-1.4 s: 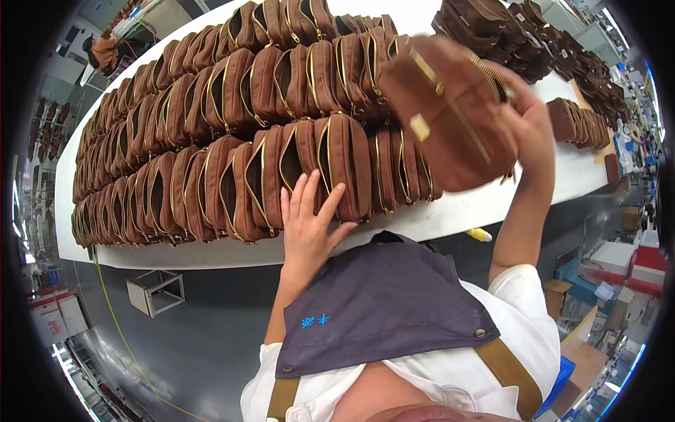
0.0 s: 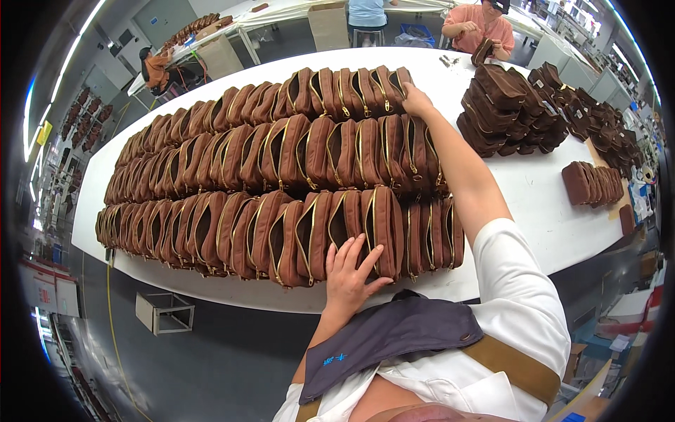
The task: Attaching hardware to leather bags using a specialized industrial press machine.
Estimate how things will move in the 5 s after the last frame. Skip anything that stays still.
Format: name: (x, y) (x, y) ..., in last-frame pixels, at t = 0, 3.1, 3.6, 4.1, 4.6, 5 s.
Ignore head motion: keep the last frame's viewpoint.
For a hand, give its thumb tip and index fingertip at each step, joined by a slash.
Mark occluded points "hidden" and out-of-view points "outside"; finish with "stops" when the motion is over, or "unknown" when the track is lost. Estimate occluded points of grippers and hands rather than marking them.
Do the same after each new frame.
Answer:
brown leather zip bag: (626, 219) (626, 219) (624, 209) (607, 189) (620, 201) (632, 200)
row of brown leather zip bags: (593, 185) (593, 185) (593, 185) (582, 185) (602, 199) (621, 204)
left hand: (389, 278)/(380, 246) (556, 177)/(545, 168) (544, 179)/(531, 174) (546, 183)/(539, 180) (582, 197)/(576, 193) (609, 206)/(608, 198)
right hand: (404, 100)/(403, 84) (646, 230)/(648, 225) (625, 212)/(626, 209) (603, 194)/(603, 192) (616, 205)/(615, 205) (631, 202)/(632, 199)

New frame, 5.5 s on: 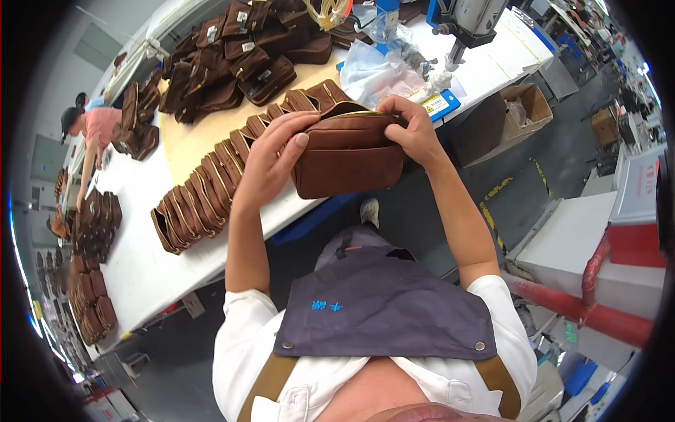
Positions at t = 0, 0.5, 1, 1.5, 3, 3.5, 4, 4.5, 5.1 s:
brown leather zip bag: (348, 154) (379, 156) (361, 149) (356, 148) (331, 158) (332, 159) (333, 163) (371, 142) (401, 121)
small gold metal hardware piece: hidden hidden hidden hidden hidden outside outside (420, 10) (447, 119)
left hand: (307, 138)/(314, 119) (369, 162)/(358, 157) (345, 137)/(343, 149) (333, 142)/(336, 152) (302, 146)/(308, 158) (304, 147)/(309, 159) (306, 154)/(304, 165) (353, 136)/(347, 136) (427, 126)/(418, 115)
right hand: (387, 128)/(377, 118) (398, 130)/(392, 125) (384, 115)/(383, 113) (392, 93)/(388, 94) outside outside outside outside (452, 117)/(452, 121)

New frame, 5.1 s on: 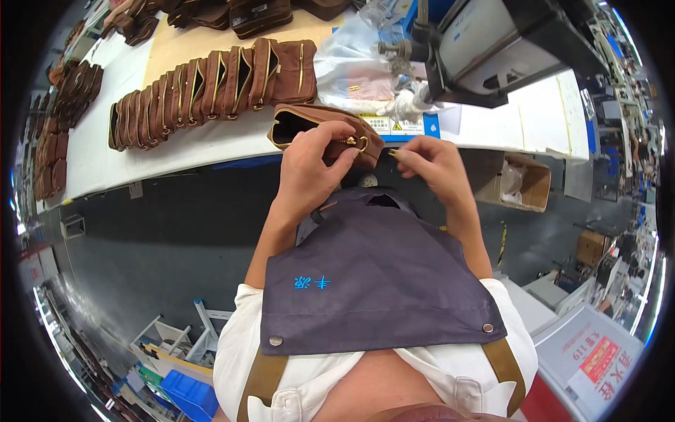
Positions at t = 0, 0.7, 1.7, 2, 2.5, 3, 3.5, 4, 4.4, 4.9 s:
brown leather zip bag: (325, 131) (300, 153) (396, 236) (408, 188) (412, 138) (405, 139) (456, 169) (498, 104) (497, 104) (488, 113)
brown leather zip bag: (295, 71) (295, 71) (295, 71) (295, 71) (295, 71) (295, 71) (295, 71) (303, 68) (282, 74) (273, 141)
small gold metal hardware piece: (394, 152) (358, 161) hidden hidden hidden hidden hidden hidden hidden hidden
left hand: (354, 152)/(348, 133) (353, 172)/(356, 157) (407, 200)/(409, 192) (416, 153)/(415, 144) (416, 90)/(414, 93) (416, 93)/(415, 97) (309, 87)/(309, 78) (299, 98)/(289, 92) (256, 81)/(252, 74) (237, 159)/(238, 149)
right hand: (400, 154)/(399, 157) (365, 165)/(368, 171) (403, 205)/(398, 176) (411, 169)/(414, 147) (421, 119)/(421, 96) (422, 123)/(421, 106) (464, 185)/(471, 171) (492, 123)/(493, 118) (502, 122)/(501, 114) (415, 96)/(417, 93)

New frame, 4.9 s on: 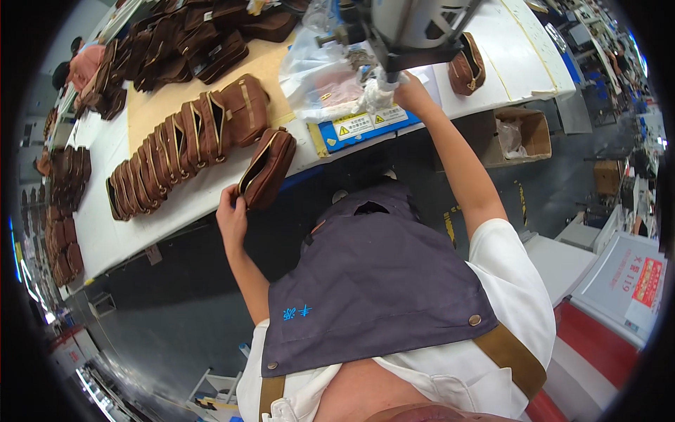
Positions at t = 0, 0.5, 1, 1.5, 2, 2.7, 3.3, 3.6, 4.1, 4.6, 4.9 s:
brown leather zip bag: (267, 169) (269, 150) (223, 224) (235, 158) (235, 162) (227, 167) (242, 173) (251, 173) (388, 147) (390, 120) (386, 121)
small gold metal hardware piece: hidden hidden hidden hidden hidden (303, 35) (294, 150) hidden hidden hidden hidden
left hand: (238, 196)/(236, 186) (264, 178)/(248, 166) (208, 225)/(207, 228) (286, 169)/(271, 157) (287, 164)/(270, 147) (283, 164)/(279, 158) (296, 152)/(282, 146) (305, 164)/(300, 158) (388, 127)/(386, 121) (382, 78)/(383, 82) (384, 77)/(384, 84)
right hand: (389, 85)/(390, 82) (392, 91)/(388, 76) outside unknown

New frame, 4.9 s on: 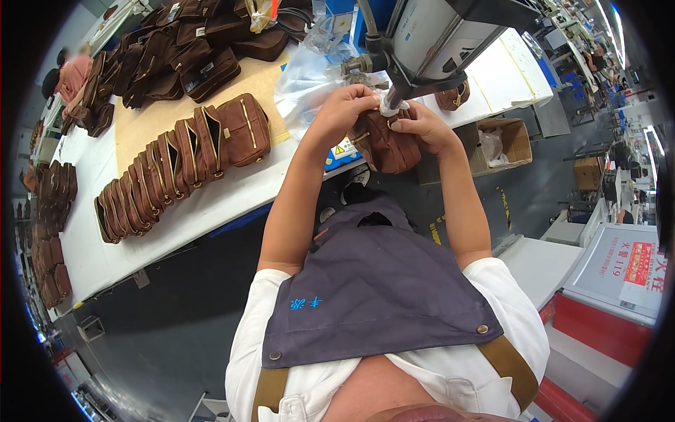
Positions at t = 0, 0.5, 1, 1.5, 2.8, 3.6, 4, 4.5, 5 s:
brown leather zip bag: (387, 141) (381, 147) (495, 132) (467, 82) (465, 90) stops
brown leather zip bag: (244, 130) (244, 130) (245, 120) (237, 142) (265, 171) (241, 187) (238, 181) (234, 181) (240, 191)
left hand: (377, 98)/(377, 104) (381, 109)/(374, 111) (265, 135)/(242, 125) (215, 162)/(210, 149) (269, 193)/(255, 189) (257, 185)/(246, 188) (280, 176)/(273, 170) (280, 168)/(275, 168) (282, 182)/(277, 181)
right hand: (393, 125)/(383, 109) (384, 143)/(397, 112) (501, 128)/(516, 117) (469, 107)/(486, 94) (445, 57)/(430, 51) outside outside outside (376, 162)/(376, 160)

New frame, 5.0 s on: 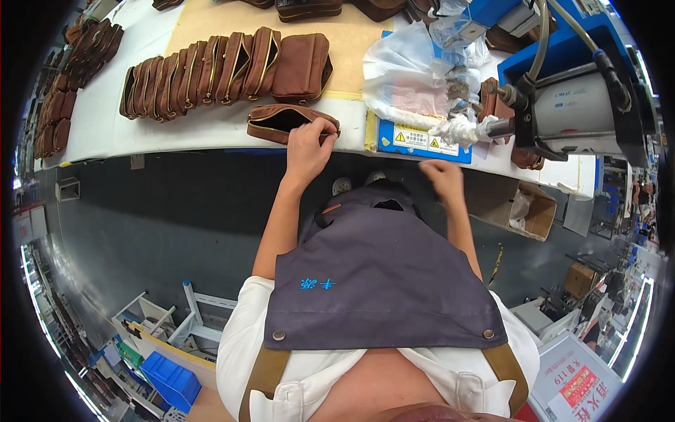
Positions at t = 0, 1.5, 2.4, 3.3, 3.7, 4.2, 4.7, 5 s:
brown leather zip bag: (289, 123) (434, 184) (449, 156) (452, 196) (448, 217) (440, 205) (505, 215) (554, 185)
small gold metal hardware piece: hidden hidden hidden (455, 171) (441, 181) (446, 186) hidden hidden
left hand: (333, 136)/(330, 132) (445, 162)/(444, 153) (465, 111)/(460, 116) (456, 163)/(454, 155) (440, 171)/(441, 162) (444, 178)/(444, 172) (375, 123)/(378, 118) (297, 101)/(297, 100)
right hand: (423, 165)/(424, 163) (436, 180)/(445, 163) (457, 144)/(462, 120) (445, 188)/(476, 137) (430, 211)/(465, 151) (433, 207)/(459, 155) (522, 220)/(533, 218) (556, 188)/(569, 199)

